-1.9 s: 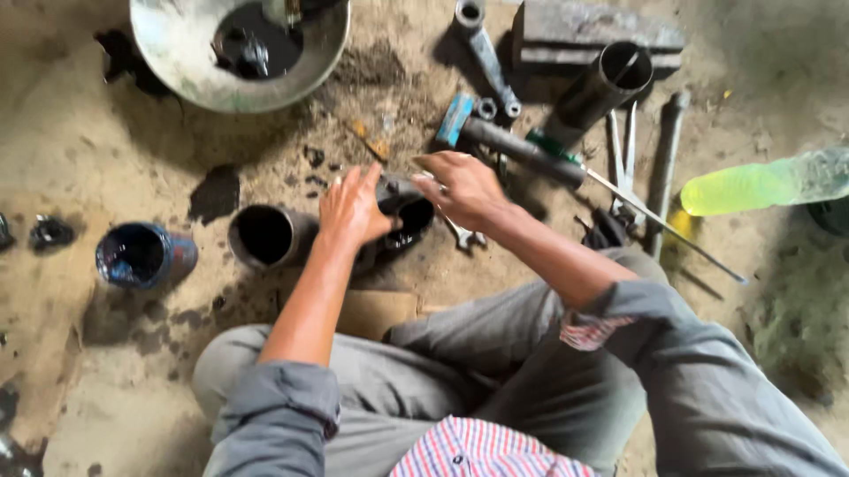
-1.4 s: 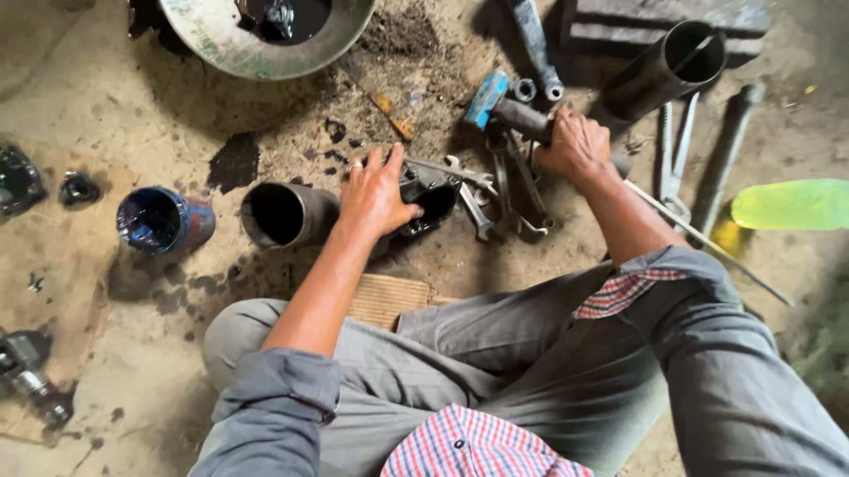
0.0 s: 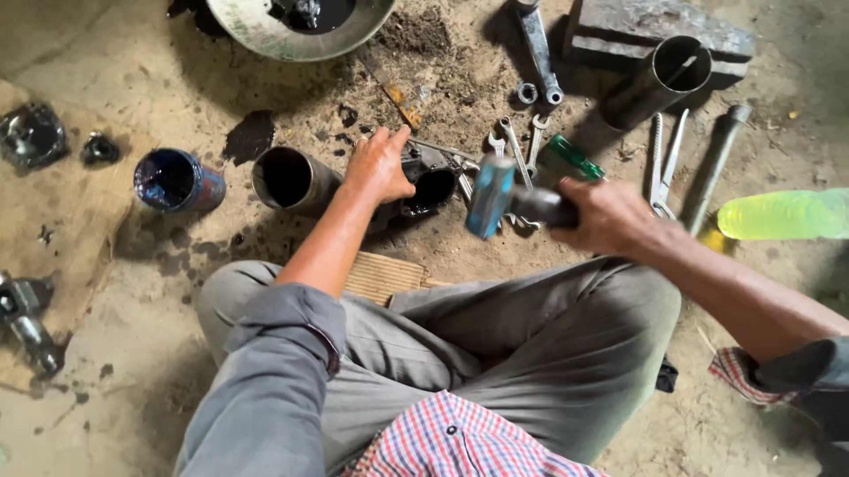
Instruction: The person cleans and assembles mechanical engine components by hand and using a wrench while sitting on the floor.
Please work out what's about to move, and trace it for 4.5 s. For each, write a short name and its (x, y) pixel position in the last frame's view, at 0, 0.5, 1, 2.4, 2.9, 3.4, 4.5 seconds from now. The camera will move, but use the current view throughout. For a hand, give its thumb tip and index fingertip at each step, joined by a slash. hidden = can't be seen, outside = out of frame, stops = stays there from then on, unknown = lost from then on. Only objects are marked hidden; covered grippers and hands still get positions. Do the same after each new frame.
blue-headed hammer: (531, 204) (523, 162) (515, 150) (533, 120) (601, 202) hidden hidden
dark metal gearbox housing: (422, 186) (426, 185) (429, 181) (424, 179) (426, 175) (428, 170) (437, 176)
slim ring spanner: (442, 150) (442, 150) (442, 150) (442, 150) (442, 150) (442, 150) (421, 120)
left hand: (407, 190)/(404, 127) (407, 185)/(409, 129) (420, 172)/(408, 123) (413, 195)/(397, 128) (413, 188)/(402, 121) (419, 182)/(393, 104) (434, 182)/(416, 114)
right hand: (554, 239)/(566, 208) (528, 181)/(568, 164) (519, 165)/(559, 137) (527, 153)/(570, 141) (602, 216)/(636, 234) (466, 126)/(451, 94) (460, 147)/(458, 142)

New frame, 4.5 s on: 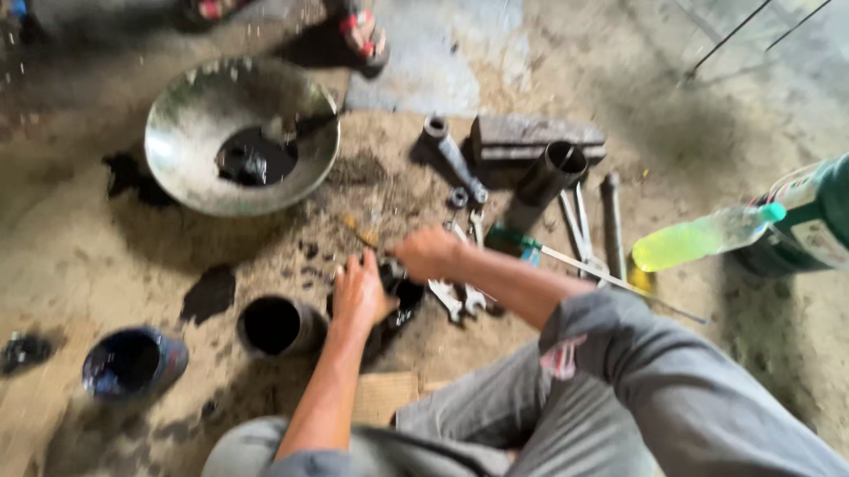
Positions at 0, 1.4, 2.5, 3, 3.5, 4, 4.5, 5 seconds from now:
dark metal gearbox housing: (398, 294) (394, 289) (389, 302) (393, 298) (396, 288) (393, 314) (399, 299) (394, 292)
slim ring spanner: (394, 254) (392, 254) hidden (393, 265) (394, 231) hidden hidden hidden
right hand: (413, 264)/(409, 260) (400, 258)/(414, 248) (405, 269)/(406, 274) (400, 269)/(413, 258) (401, 228)/(407, 224) (410, 291)/(417, 283) (397, 288)/(397, 273) (415, 263)/(415, 254)

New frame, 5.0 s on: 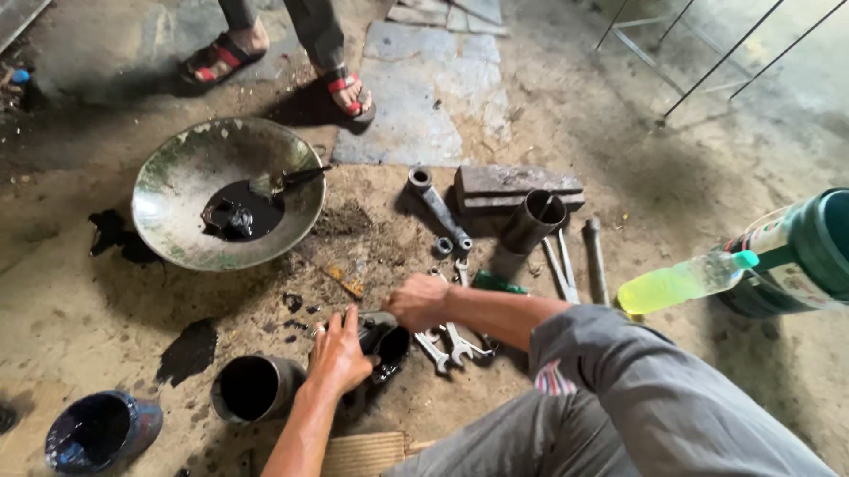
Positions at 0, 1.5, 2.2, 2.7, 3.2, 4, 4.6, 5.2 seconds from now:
dark metal gearbox housing: (379, 347) (383, 360) (387, 363) (389, 361) (393, 359) (383, 367) (383, 365) (387, 353)
slim ring spanner: hidden (379, 310) (379, 310) (379, 310) (379, 310) (374, 332) (377, 327) (382, 308)
left hand: (372, 360)/(347, 301) (373, 388)/(353, 316) (379, 378)/(357, 318) (383, 370)/(361, 310) (386, 368)/(364, 309) (380, 370)/(358, 314) (372, 374)/(359, 320) (379, 368)/(356, 311)
right hand: (400, 316)/(400, 306) (458, 263)/(446, 261) (532, 252)/(521, 248) (614, 443)/(616, 413) (647, 307)/(655, 296) (415, 347)/(387, 320) (402, 334)/(397, 322) (400, 295)/(392, 280)

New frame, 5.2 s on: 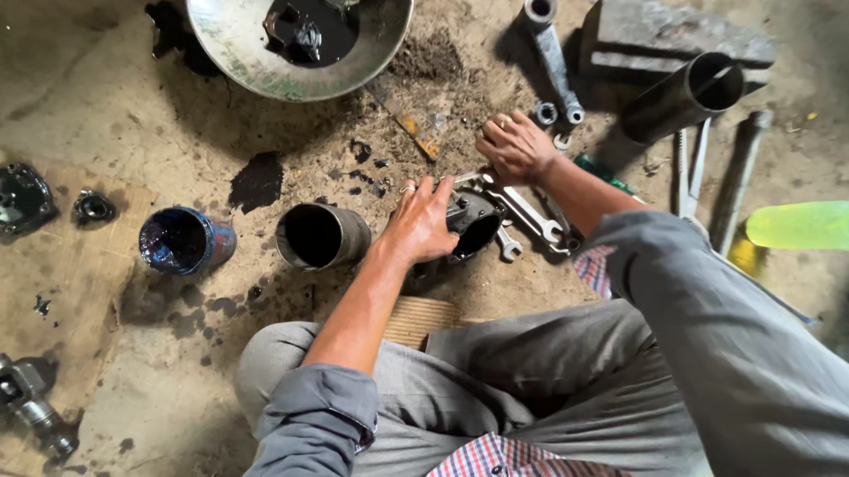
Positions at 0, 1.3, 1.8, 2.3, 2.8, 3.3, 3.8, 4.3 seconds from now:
dark metal gearbox housing: (467, 227) (456, 231) (452, 227) (449, 234) (459, 244) (456, 239) (444, 238) (448, 231)
slim ring spanner: (470, 176) hidden hidden (458, 187) (471, 145) (478, 198) (464, 209) (459, 197)
left hand: (456, 239)/(443, 174) (457, 238)/(448, 170) (455, 223)/(444, 162) (439, 245)/(429, 184) (449, 245)/(412, 165) (456, 241)/(406, 168) (452, 242)/(407, 190) (454, 236)/(410, 182)
right hand: (493, 166)/(488, 148) (487, 205)/(497, 206) (469, 197)/(472, 200) (484, 207)/(483, 191) (485, 160)/(480, 141) (487, 210)/(488, 205) (483, 222)/(480, 215) (487, 216)/(494, 211)

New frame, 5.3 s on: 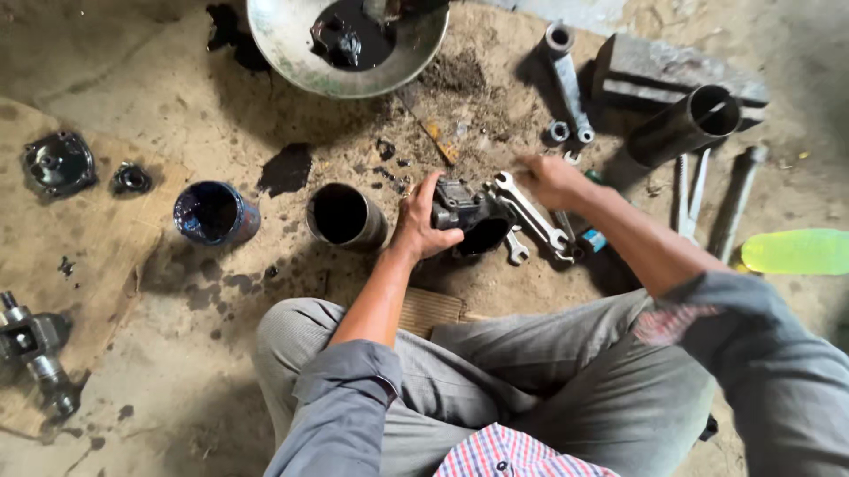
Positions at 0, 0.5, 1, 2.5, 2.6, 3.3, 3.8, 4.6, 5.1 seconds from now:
slim ring spanner: (501, 183) (475, 191) (462, 186) (479, 190) (481, 186) (481, 184) (495, 198) (494, 189) (493, 183)
right hand: (517, 177)/(513, 166) (491, 211)/(501, 220) (493, 206)/(496, 210) (500, 212)/(510, 213) (509, 215)/(516, 214) (502, 187)/(489, 170) (521, 188)/(515, 157) (482, 202)/(485, 197) (518, 199)/(514, 184)

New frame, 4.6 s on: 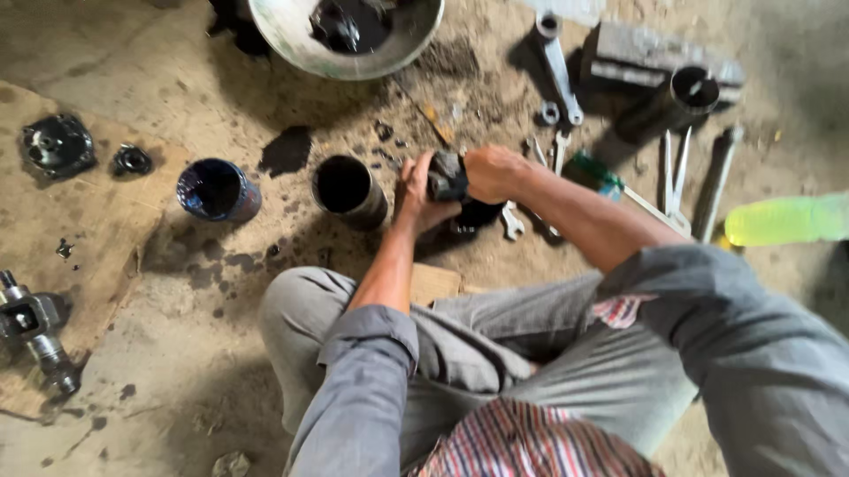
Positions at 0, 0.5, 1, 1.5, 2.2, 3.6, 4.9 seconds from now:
slim ring spanner: (486, 170) (485, 164) (481, 163) (491, 159) (469, 154) (497, 157) (483, 160)
right hand: (476, 182)/(478, 177) (511, 177)/(506, 164) (514, 157)/(498, 150) (507, 172)/(496, 155) (492, 173)/(496, 176) (510, 165)/(494, 152) (509, 172)/(502, 164)

